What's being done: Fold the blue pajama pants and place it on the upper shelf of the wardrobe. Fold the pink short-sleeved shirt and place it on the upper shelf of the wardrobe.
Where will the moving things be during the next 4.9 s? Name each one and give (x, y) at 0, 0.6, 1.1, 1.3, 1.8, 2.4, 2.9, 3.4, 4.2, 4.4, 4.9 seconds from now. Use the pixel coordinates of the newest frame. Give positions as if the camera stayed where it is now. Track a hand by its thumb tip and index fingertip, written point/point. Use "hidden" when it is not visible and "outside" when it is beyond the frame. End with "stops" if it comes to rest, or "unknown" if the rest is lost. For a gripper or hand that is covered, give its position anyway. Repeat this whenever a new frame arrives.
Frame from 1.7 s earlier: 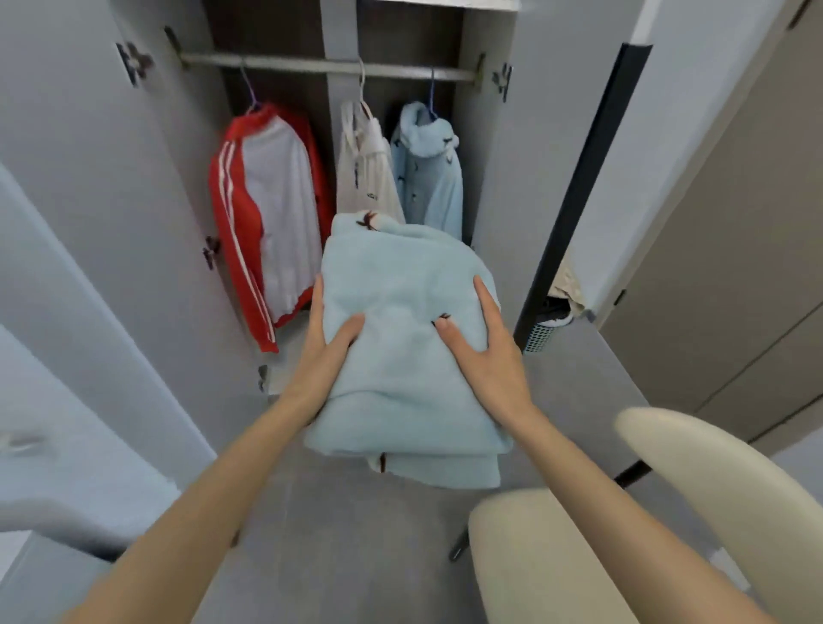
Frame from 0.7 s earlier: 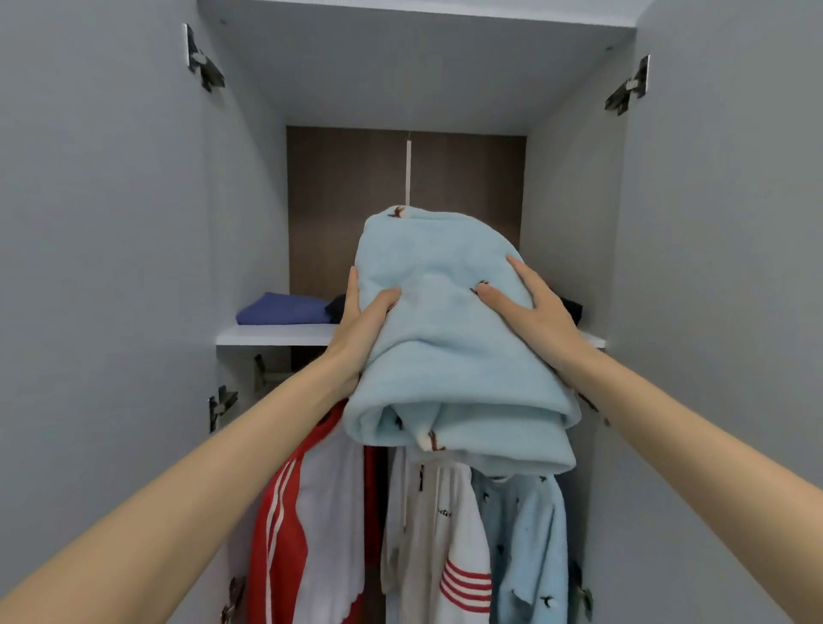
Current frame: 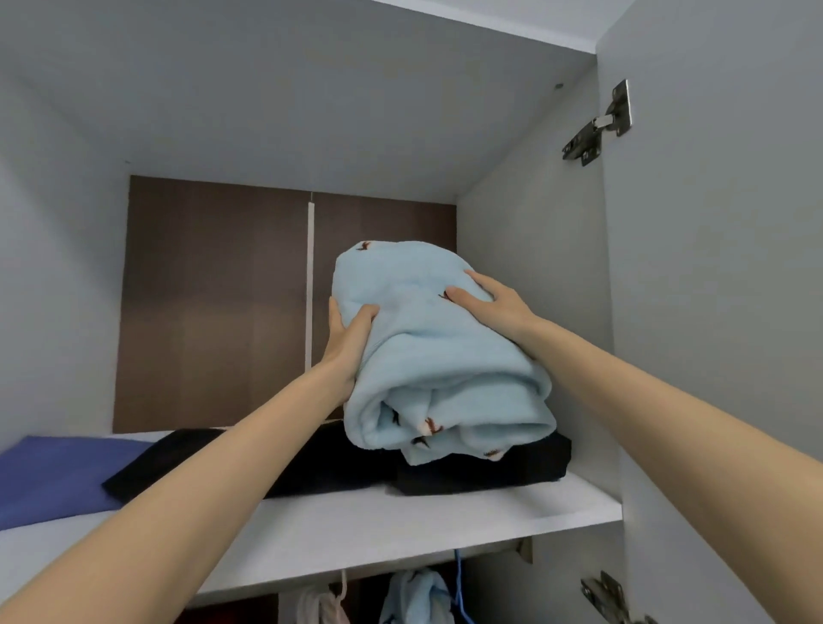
light blue fleece pajama pants: (437, 354) (467, 398) (470, 413) (472, 414) (470, 414) (476, 391) stops
left hand: (380, 306)/(358, 289) (430, 349)/(430, 329) (425, 358)/(427, 349) (426, 348)/(433, 336) (417, 354)/(418, 343) (446, 345)/(444, 307) (500, 507)/(485, 421) unknown
right hand: (444, 284)/(461, 269) (444, 329)/(439, 316) (455, 369)/(453, 354) (446, 363)/(452, 355) (449, 366)/(449, 357) (508, 354)/(496, 330) (612, 536)/(576, 477) unknown

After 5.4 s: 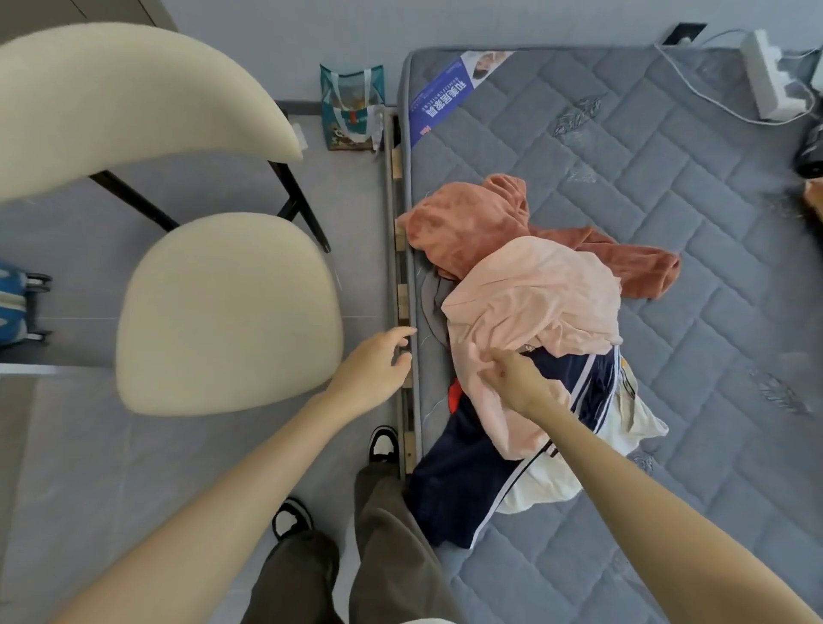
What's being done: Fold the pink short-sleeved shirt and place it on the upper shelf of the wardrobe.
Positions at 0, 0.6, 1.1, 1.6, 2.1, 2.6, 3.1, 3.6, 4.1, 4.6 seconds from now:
pink short-sleeved shirt: (534, 319) (473, 314) outside hidden outside hidden hidden outside outside outside
left hand: (408, 350)/(415, 323) (341, 297)/(334, 296) outside unknown
right hand: (488, 370)/(483, 366) (420, 306)/(423, 292) (77, 304)/(79, 271) unknown

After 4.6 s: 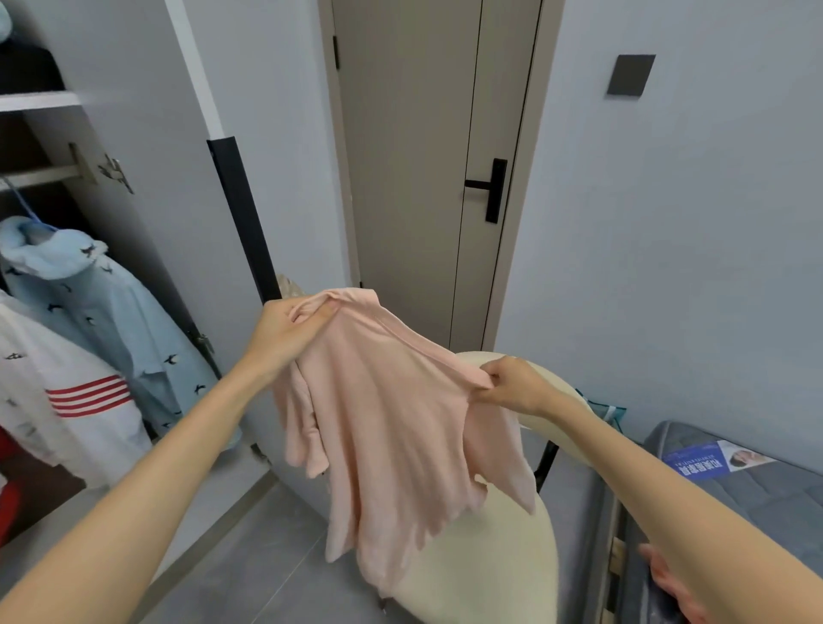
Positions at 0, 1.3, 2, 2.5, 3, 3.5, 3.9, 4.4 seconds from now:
pink short-sleeved shirt: (399, 425) (422, 389) (463, 408) (469, 522) (465, 543) (462, 541) (457, 539) (436, 546)
left hand: (335, 298)/(324, 320) (321, 260)/(329, 268) (373, 384)/(383, 385) (417, 576)/(423, 587) outside outside outside outside
right hand: (473, 398)/(496, 393) (516, 297)/(524, 301) (552, 399)/(555, 400) (579, 592)/(573, 587) outside/(537, 622) (433, 582)/(419, 573) (386, 593)/(381, 586) (382, 598)/(378, 594)

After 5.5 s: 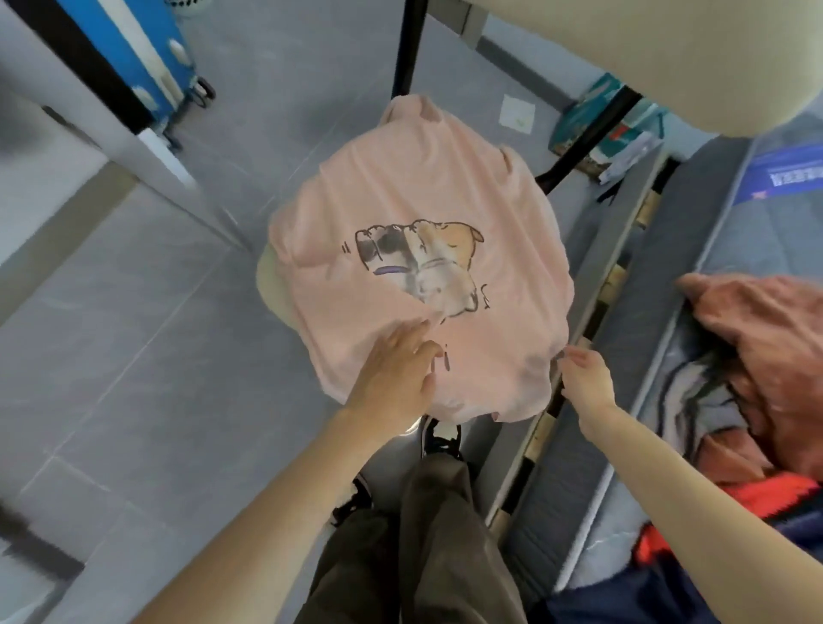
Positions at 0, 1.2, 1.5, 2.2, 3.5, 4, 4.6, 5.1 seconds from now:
pink short-sleeved shirt: (422, 264) (474, 247) (495, 245) (443, 249) (435, 260) (427, 265) (435, 300) (428, 292)
left hand: (433, 365)/(445, 346) (546, 293)/(575, 261) (555, 289)/(582, 255) (445, 293)/(455, 257) (392, 347)/(381, 351) (373, 355)/(344, 359) (378, 422)/(353, 407) (323, 397)/(314, 393)
right hand: (560, 357)/(564, 345) (640, 265)/(652, 276) (670, 246)/(682, 260) (556, 282)/(557, 282) (543, 343)/(557, 334) (520, 332)/(552, 339) (585, 373)/(601, 382) (578, 365)/(582, 369)

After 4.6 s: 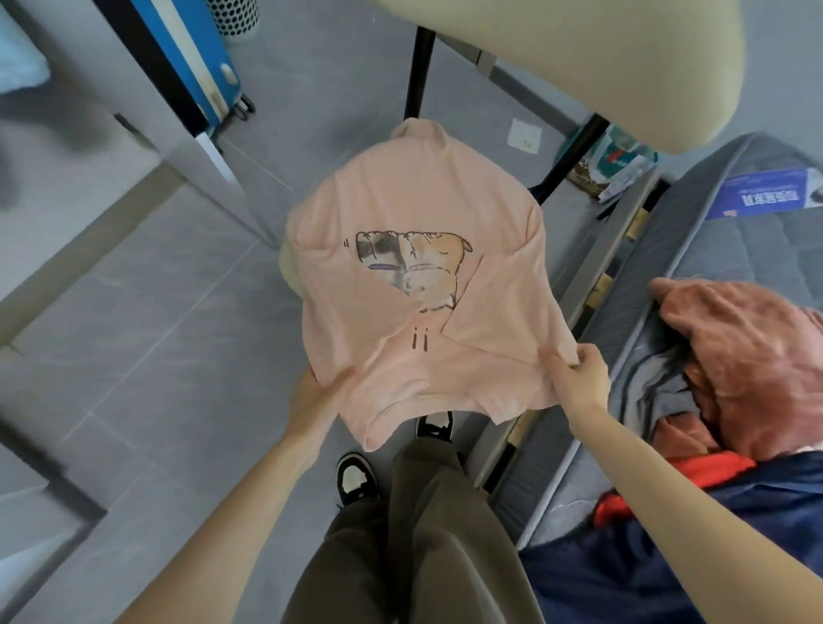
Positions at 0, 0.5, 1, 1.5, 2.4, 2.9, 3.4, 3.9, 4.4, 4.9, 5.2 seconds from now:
pink short-sleeved shirt: (422, 277) (415, 270) (416, 211) (411, 229) (416, 226) (413, 223) (424, 257) (421, 242) (421, 226) (421, 216) (420, 224)
left hand: (366, 365)/(349, 358) (325, 346)/(318, 344) (327, 197)/(295, 180) (387, 265)/(390, 234) (396, 309)/(389, 253) (320, 307)/(371, 259) (366, 343)/(363, 359) (343, 242)/(353, 248) (343, 157)/(353, 154) (405, 188)/(409, 153) (386, 209)/(377, 175)
right hand: (547, 348)/(561, 357) (538, 337)/(541, 340) (504, 198)/(502, 203) (485, 222)/(488, 202) (454, 280)/(446, 247) (497, 291)/(465, 264) (524, 336)/(511, 342) (527, 252)/(527, 261) (489, 163)/(495, 175) (455, 191)/(443, 156) (470, 208)/(475, 180)

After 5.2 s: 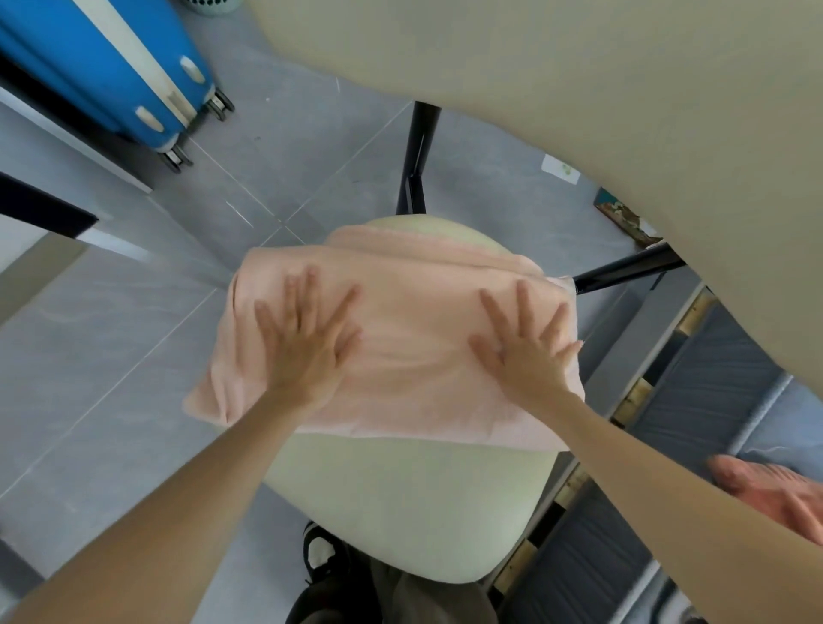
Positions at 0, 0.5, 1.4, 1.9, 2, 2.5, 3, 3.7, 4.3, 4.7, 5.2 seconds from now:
pink short-sleeved shirt: (405, 345) (402, 343) (400, 324) (400, 324) (400, 324) (401, 322) (413, 417) (432, 421) (421, 423) (357, 479) (358, 302)
left hand: (357, 331)/(348, 283) (330, 272)/(332, 233) (392, 297)/(402, 256) (374, 375)/(362, 307) (362, 418)/(361, 343) (322, 395)/(338, 353) (406, 544)/(395, 546) (469, 341)/(442, 304) (438, 345)/(420, 331) (301, 463)/(317, 358) (32, 358)/outside
right hand: (475, 334)/(487, 292) (456, 290)/(464, 262) (448, 306)/(435, 262) (424, 345)/(424, 295) (403, 386)/(405, 329) (460, 419)/(411, 369) (507, 495)/(469, 468) (536, 448)/(536, 453) (566, 436)/(592, 437) (480, 474)/(519, 387) (636, 379)/(661, 325)

